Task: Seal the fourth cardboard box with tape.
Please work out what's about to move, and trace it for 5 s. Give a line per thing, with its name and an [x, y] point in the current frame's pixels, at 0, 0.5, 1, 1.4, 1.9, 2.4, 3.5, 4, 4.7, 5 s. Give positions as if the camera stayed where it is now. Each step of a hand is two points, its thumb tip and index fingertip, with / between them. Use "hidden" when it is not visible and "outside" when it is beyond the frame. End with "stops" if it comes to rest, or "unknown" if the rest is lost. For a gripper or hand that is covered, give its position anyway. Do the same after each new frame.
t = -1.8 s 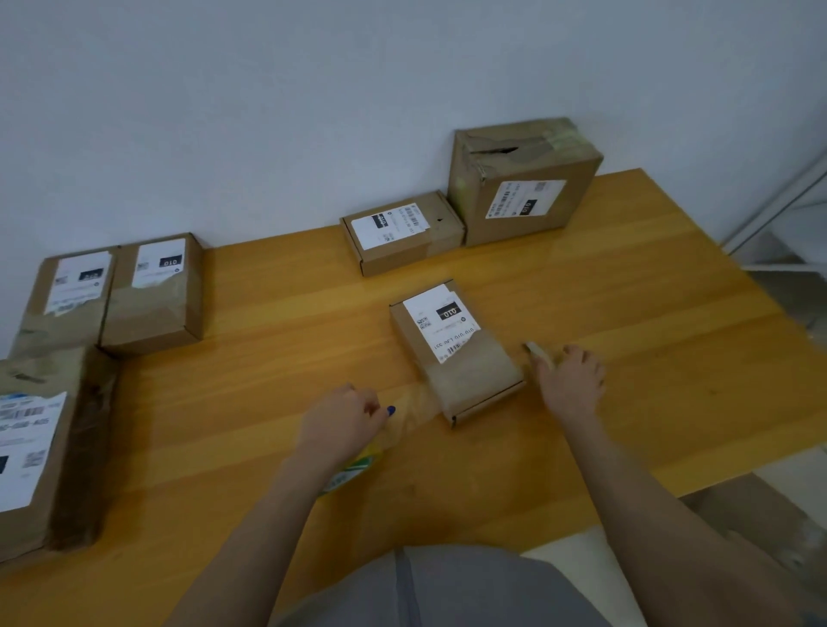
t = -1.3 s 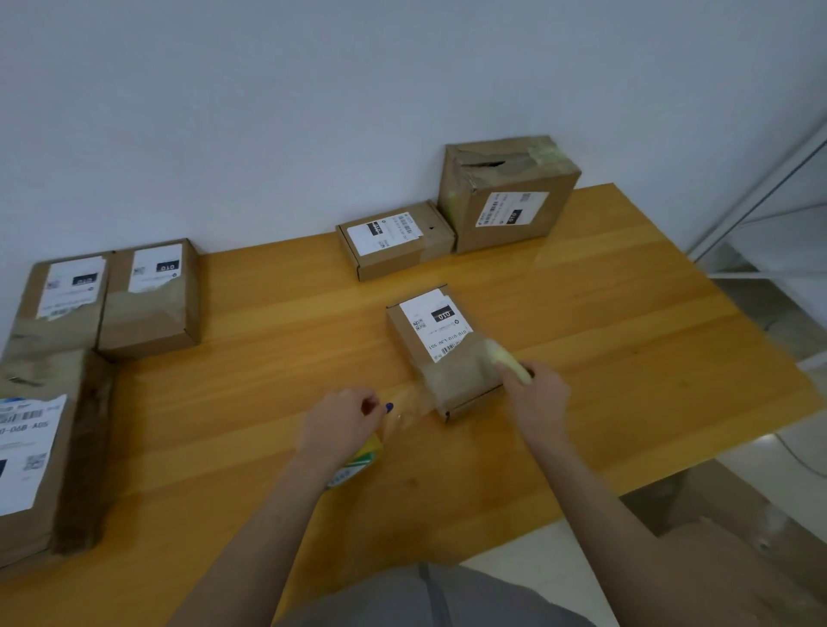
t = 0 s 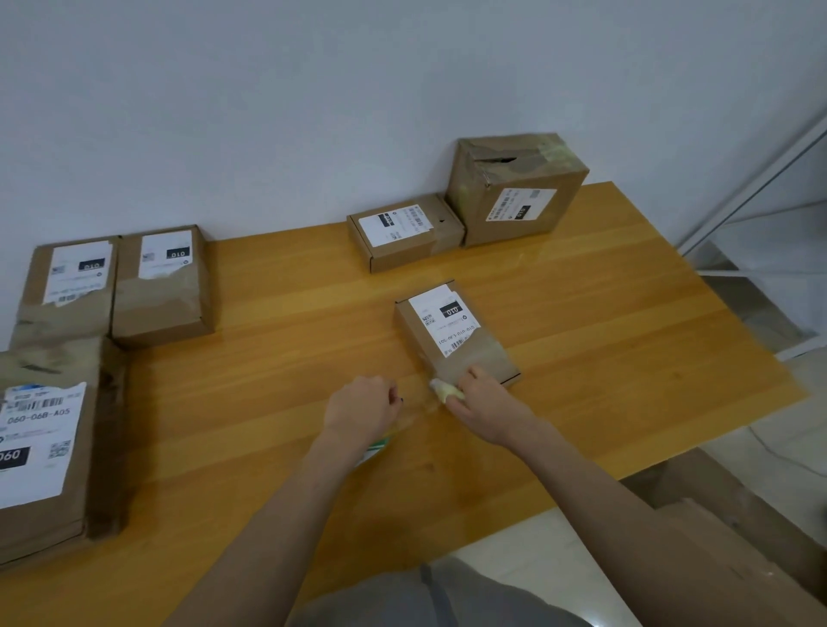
small cardboard box with torn label: [455, 340] [455, 340] [455, 340] [455, 340] [455, 340] [455, 340] [449, 335] [437, 316] [440, 310] [440, 310]
yellowish roll of packing tape: [370, 447] [366, 446] [369, 443] [370, 446] [369, 444] [367, 448] [323, 457] [342, 431] [351, 422] [338, 428]
pale yellow utility knife: [447, 390] [438, 408] [550, 342] [541, 366] [545, 375] stops
left hand: [393, 391]/[389, 402] [388, 385]/[383, 396] [390, 389]/[386, 402] [392, 391]/[387, 405] [388, 392]/[386, 404] [384, 395]/[386, 408] [353, 397]/[352, 409] [367, 370]/[367, 385] [359, 365]/[361, 377] [354, 404]/[343, 395]
right hand: [450, 386]/[454, 389] [436, 406]/[448, 401] [549, 340]/[550, 364] [540, 358]/[560, 353] [429, 373]/[441, 345] [431, 384]/[437, 364] [435, 381]/[436, 343] [449, 322]/[444, 296] [367, 358]/[387, 321] [346, 371]/[358, 362]

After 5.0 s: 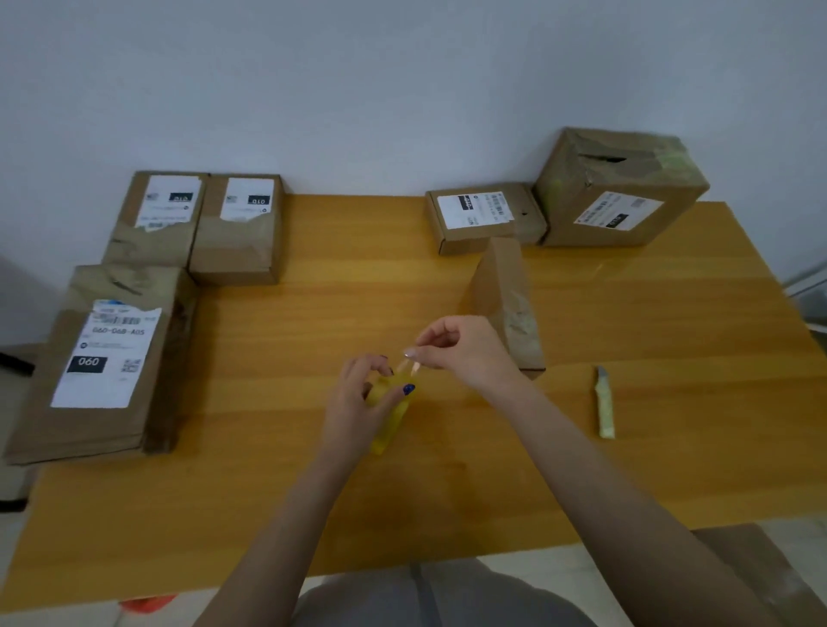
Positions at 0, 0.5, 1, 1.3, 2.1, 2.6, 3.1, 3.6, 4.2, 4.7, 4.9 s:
small cardboard box with torn label: [505, 305] [505, 305] [505, 305] [505, 305] [503, 315] [444, 334] [441, 326] [433, 320] [407, 350] [404, 360] [401, 359]
yellowish roll of packing tape: [388, 412] [371, 417] [372, 431] [372, 436] [279, 372] stops
left hand: [403, 388]/[395, 378] [380, 428]/[376, 423] [385, 446]/[390, 434] [386, 451]/[392, 437] [330, 391]/[291, 353] [493, 384]/[519, 330] [491, 360]/[500, 304] [460, 355]/[459, 297] [401, 381]/[381, 381] [410, 392]/[357, 357] [450, 410]/[398, 366]
right hand: [403, 354]/[416, 348] [364, 377]/[377, 378] [367, 396]/[382, 393] [365, 402]/[399, 386] [489, 342]/[553, 322] [481, 385]/[487, 356] [483, 380]/[484, 348] [469, 376]/[474, 351] [435, 388]/[438, 363] [418, 345]/[438, 377] [418, 345]/[434, 369]

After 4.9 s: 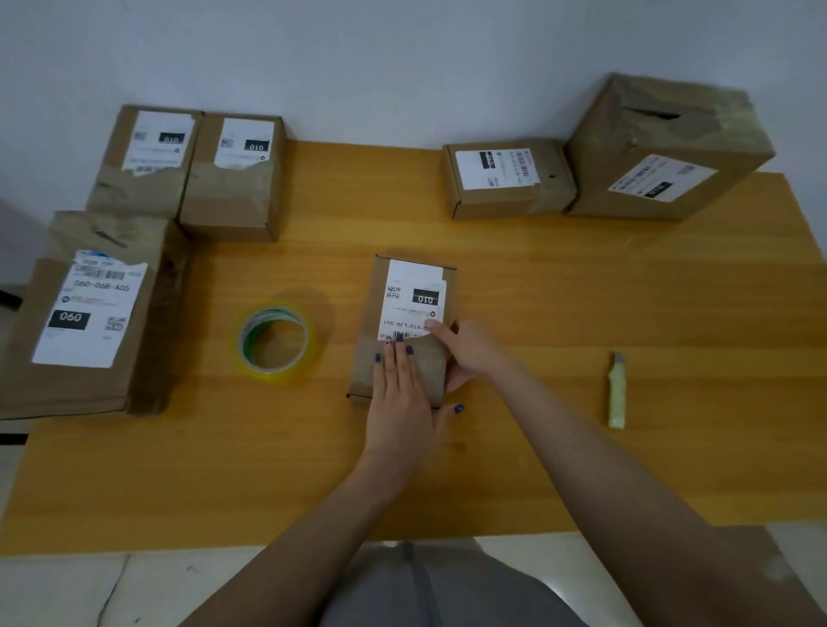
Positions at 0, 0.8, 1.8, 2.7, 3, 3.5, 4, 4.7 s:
small cardboard box with torn label: [404, 331] [401, 332] [436, 386] [458, 341] [459, 238] [387, 259] [374, 181] [381, 244]
left hand: [451, 391]/[400, 342] [430, 427]/[412, 370] [404, 368]/[384, 342] [449, 316]/[432, 262] [379, 267]/[342, 231] [324, 200]/[258, 102] [316, 213]/[379, 200] [345, 300]/[334, 277]
right hand: [423, 319]/[438, 346] [422, 330]/[464, 294] [398, 406]/[474, 326] [492, 306]/[487, 288] [537, 224]/[493, 215] [439, 262]/[444, 218] [439, 185]/[415, 218] [410, 281]/[400, 283]

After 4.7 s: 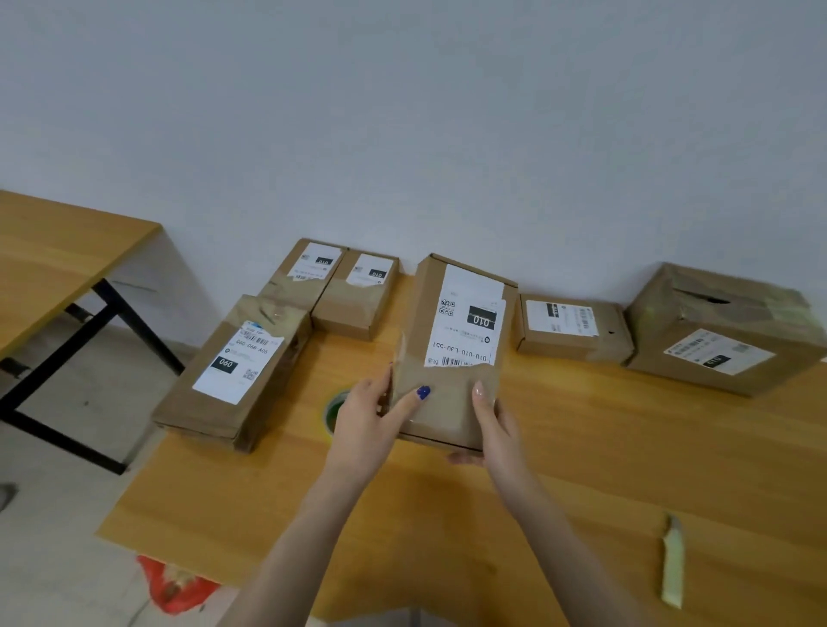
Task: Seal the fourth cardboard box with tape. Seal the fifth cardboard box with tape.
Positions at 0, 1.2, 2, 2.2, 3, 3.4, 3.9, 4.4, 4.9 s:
small cardboard box with torn label: [452, 354] [414, 304] stops
small cardboard box with a hole: [574, 327] [574, 327] [574, 327] [568, 328] [528, 357] [509, 440] [489, 475] [501, 459] [504, 467]
yellowish roll of packing tape: [340, 412] [340, 412] [340, 412] [340, 412] [340, 412] [340, 412] [340, 412] [349, 415] [431, 409]
left hand: [419, 386]/[414, 369] [326, 332]/[328, 310] [476, 317]/[477, 285] [510, 338]/[516, 306] [488, 406]/[504, 369] [457, 448]/[463, 412] [460, 521]/[460, 470] [375, 449]/[352, 412] [428, 444]/[432, 421]
right hand: [469, 384]/[462, 387] [415, 318]/[440, 325] [567, 315]/[582, 324] [578, 331]/[594, 333] [578, 345]/[600, 334] [532, 454]/[577, 448] [510, 526]/[525, 549] [512, 501]/[531, 530] [512, 399]/[523, 386]

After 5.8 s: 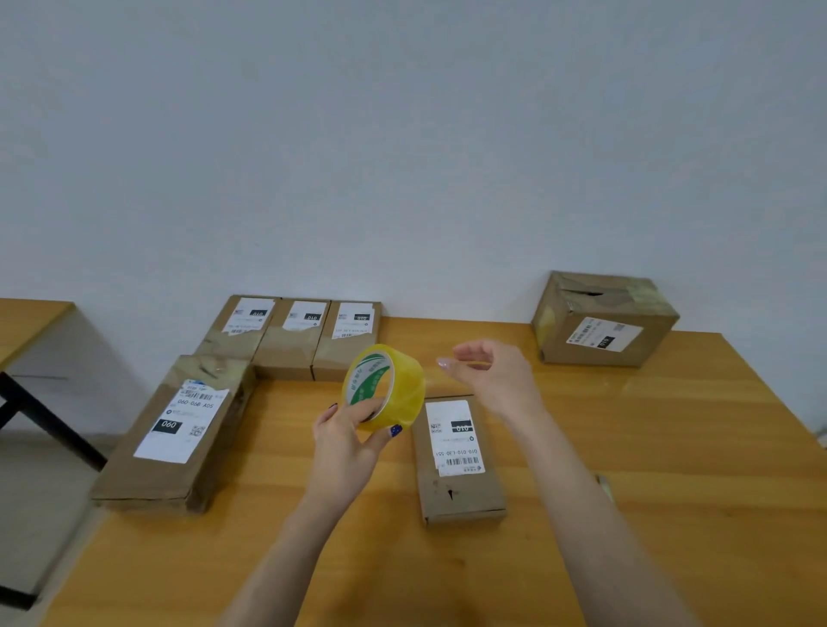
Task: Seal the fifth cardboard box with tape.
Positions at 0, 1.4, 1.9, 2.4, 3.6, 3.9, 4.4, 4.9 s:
yellowish roll of packing tape: [384, 389] [410, 464] [388, 518] [383, 513] [384, 502] stops
left hand: [394, 423]/[400, 402] [413, 464]/[420, 458] [387, 484]/[397, 498] [398, 468]/[399, 484] [410, 466]/[383, 468] [410, 466]/[383, 467] [410, 470]/[377, 480] [410, 471]/[380, 481]
right hand: [436, 360]/[450, 351] [425, 400]/[432, 397] [450, 444]/[456, 444] [457, 459]/[464, 470] [466, 473]/[470, 485] stops

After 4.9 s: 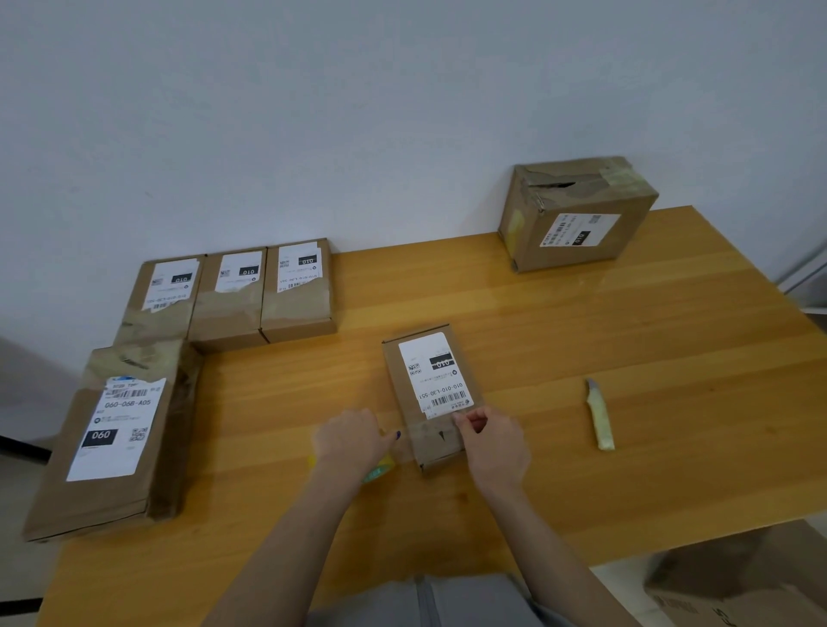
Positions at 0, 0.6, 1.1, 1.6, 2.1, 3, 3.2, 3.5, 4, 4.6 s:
left hand: [394, 423]/[364, 440] [412, 422]/[413, 374] [405, 423]/[408, 382] stops
right hand: [456, 408]/[463, 420] [439, 373]/[464, 375] [455, 396]/[457, 373] [412, 399]/[438, 378] [415, 388]/[458, 367] [423, 437]/[475, 369] [446, 426]/[474, 368] [428, 448]/[476, 372] [421, 407]/[475, 358] [406, 452]/[459, 368]

